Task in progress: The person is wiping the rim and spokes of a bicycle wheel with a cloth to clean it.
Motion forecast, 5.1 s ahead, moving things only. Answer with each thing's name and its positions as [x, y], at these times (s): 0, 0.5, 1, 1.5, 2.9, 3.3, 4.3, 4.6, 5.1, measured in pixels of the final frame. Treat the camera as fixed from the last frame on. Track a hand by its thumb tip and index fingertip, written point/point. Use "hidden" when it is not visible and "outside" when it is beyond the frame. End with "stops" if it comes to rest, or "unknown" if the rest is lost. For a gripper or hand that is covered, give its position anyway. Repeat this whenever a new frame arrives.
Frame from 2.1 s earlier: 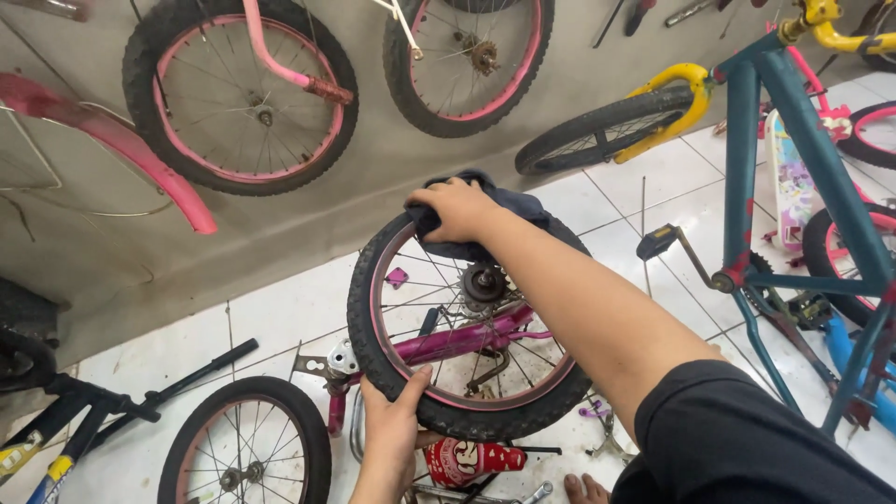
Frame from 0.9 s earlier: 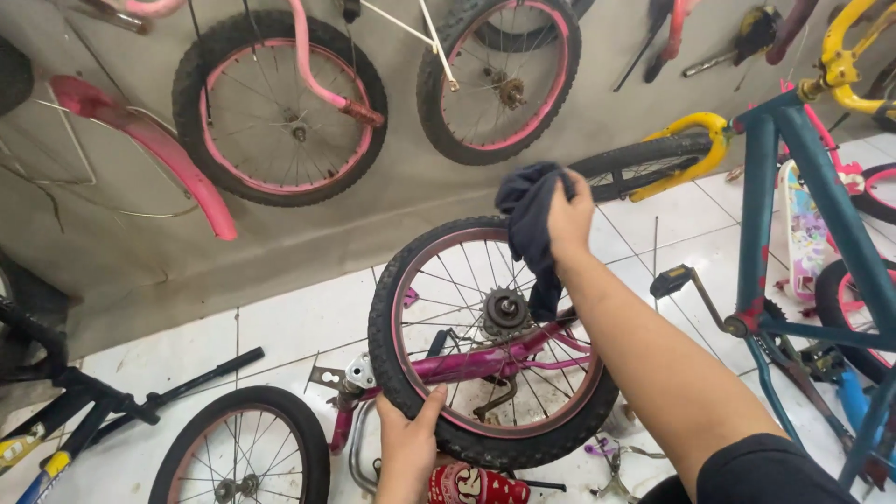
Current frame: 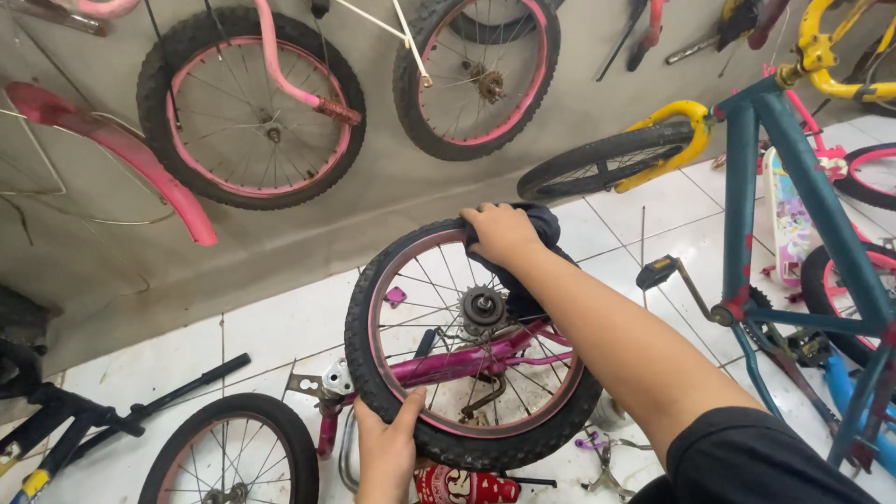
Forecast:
dark navy cloth: [529, 241] [528, 254] [527, 261] [523, 261] [543, 274] [542, 269] [562, 274] stops
right hand: [475, 248]/[468, 213] [486, 248]/[488, 238] [520, 229]/[518, 209] [496, 249]/[499, 218] [521, 249]/[535, 233] [521, 235]/[544, 237] [544, 245]/[523, 220] [554, 250]/[532, 211] [548, 248]/[547, 225]

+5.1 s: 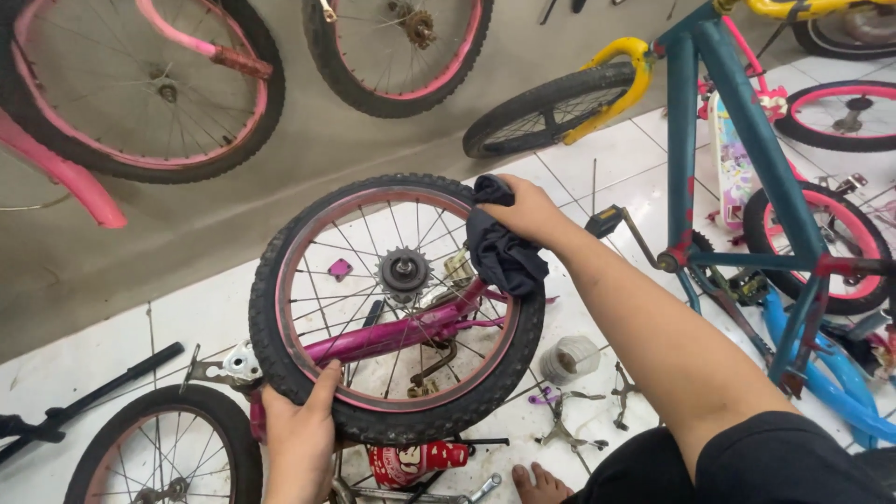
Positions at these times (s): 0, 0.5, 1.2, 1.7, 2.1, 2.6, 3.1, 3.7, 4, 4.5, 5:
dark navy cloth: [501, 242] [515, 266] [507, 259] [509, 256] [590, 173] [496, 227] [526, 231] [636, 148] [538, 231] [504, 231] [507, 234]
right hand: [488, 213]/[488, 189] [509, 249]/[499, 225] [489, 216]/[505, 210] [498, 228]/[487, 195] [613, 115]/[625, 75] [514, 229]/[492, 184] [531, 235]/[533, 219] [603, 161]/[628, 128] [526, 216]/[522, 208] [508, 238]/[507, 237] [512, 245]/[508, 217]

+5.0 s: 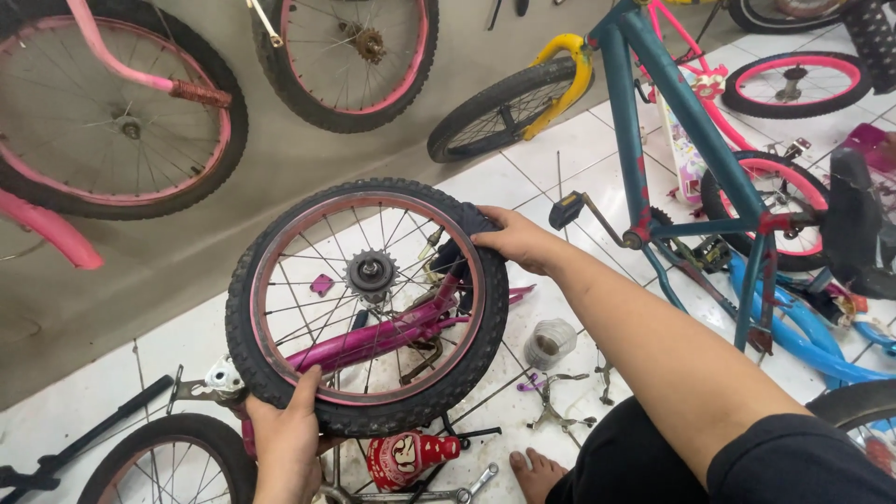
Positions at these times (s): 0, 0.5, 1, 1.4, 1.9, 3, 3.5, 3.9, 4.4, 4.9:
dark navy cloth: [473, 231] [485, 237] [505, 289] [514, 302] [506, 279] [519, 298] [536, 314] [502, 232] [450, 199] [477, 227]
right hand: [478, 240]/[473, 215] [474, 243]/[471, 233] [484, 254]/[481, 253] [481, 261]/[467, 247] [485, 248]/[475, 217] [486, 264]/[496, 242] [495, 290]/[506, 255] [484, 221]/[483, 199] [453, 228]/[437, 208] [477, 269]/[462, 233]

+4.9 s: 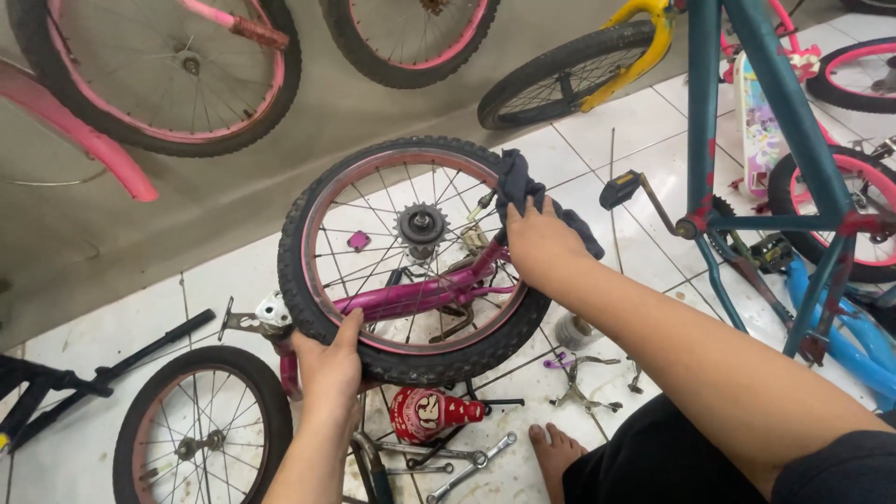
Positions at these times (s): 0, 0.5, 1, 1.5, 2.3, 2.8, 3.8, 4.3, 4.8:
dark navy cloth: [529, 200] [557, 307] [430, 290] [454, 292] [530, 113] [394, 250] [545, 162] [438, 213] [437, 212]
pink-rimmed bicycle wheel with sprocket: [417, 259] [422, 267] [435, 266] [430, 267] [428, 265] [427, 275] [429, 270] stops
left hand: [355, 310]/[325, 318] [366, 311]/[333, 325] [355, 310]/[327, 328] [351, 313]/[331, 333] [349, 318]/[335, 332] [345, 317]/[325, 338] [351, 318]/[334, 338] stops
right hand: [524, 243]/[513, 206] [500, 271]/[516, 276] [419, 358]/[386, 301] [482, 349]/[445, 360] [583, 90]/[595, 49] [413, 262]/[396, 235] [542, 137]/[534, 116] [426, 256]/[418, 200] [439, 268]/[432, 200]

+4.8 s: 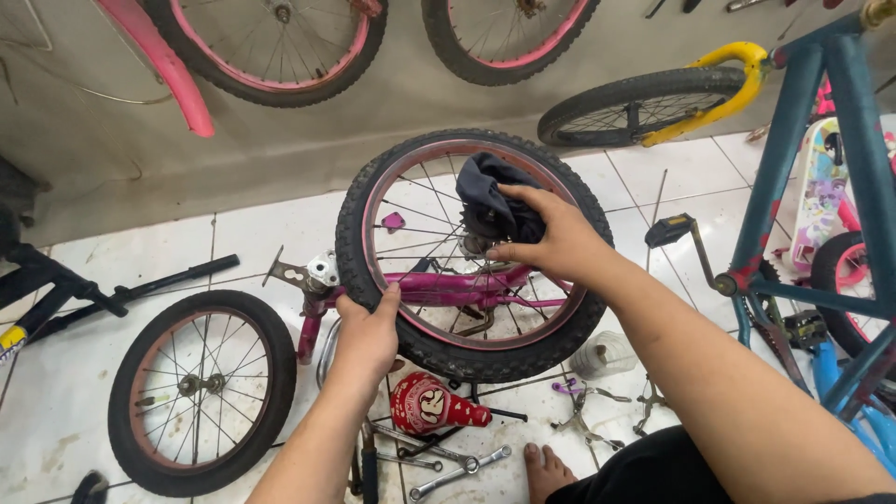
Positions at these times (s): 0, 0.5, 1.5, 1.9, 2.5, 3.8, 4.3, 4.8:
dark navy cloth: [497, 200] [532, 185] [460, 237] [496, 227] [479, 206] [470, 245] [588, 169] [586, 165]
right hand: [487, 255]/[494, 187] [535, 219]/[535, 177] [471, 254]/[484, 229] [509, 204]/[533, 201] [485, 224]/[484, 178] [450, 322]/[424, 293] [625, 166]/[642, 124] [572, 175]/[634, 104]

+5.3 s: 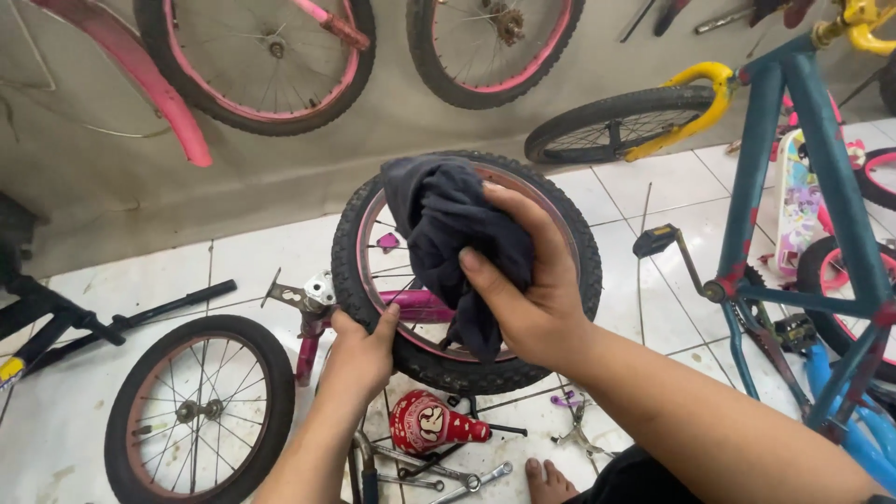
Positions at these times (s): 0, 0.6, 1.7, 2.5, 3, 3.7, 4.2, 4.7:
dark navy cloth: [455, 238] [559, 174] [405, 287] [426, 292] [381, 325] [375, 324] [421, 354] [414, 258]
left hand: [389, 304]/[356, 318] [402, 307]/[346, 315] [400, 310]/[345, 284] [451, 311]/[438, 275] [451, 283]/[453, 268] [433, 314]/[436, 307] [422, 317]/[427, 303] [423, 236]/[437, 227]
right hand: [477, 261]/[506, 181] [570, 175]/[605, 121] [457, 244]/[443, 229] [473, 263]/[476, 205] [470, 266]/[468, 214] [457, 259]/[461, 202] [457, 264]/[463, 207] [459, 266]/[465, 209]

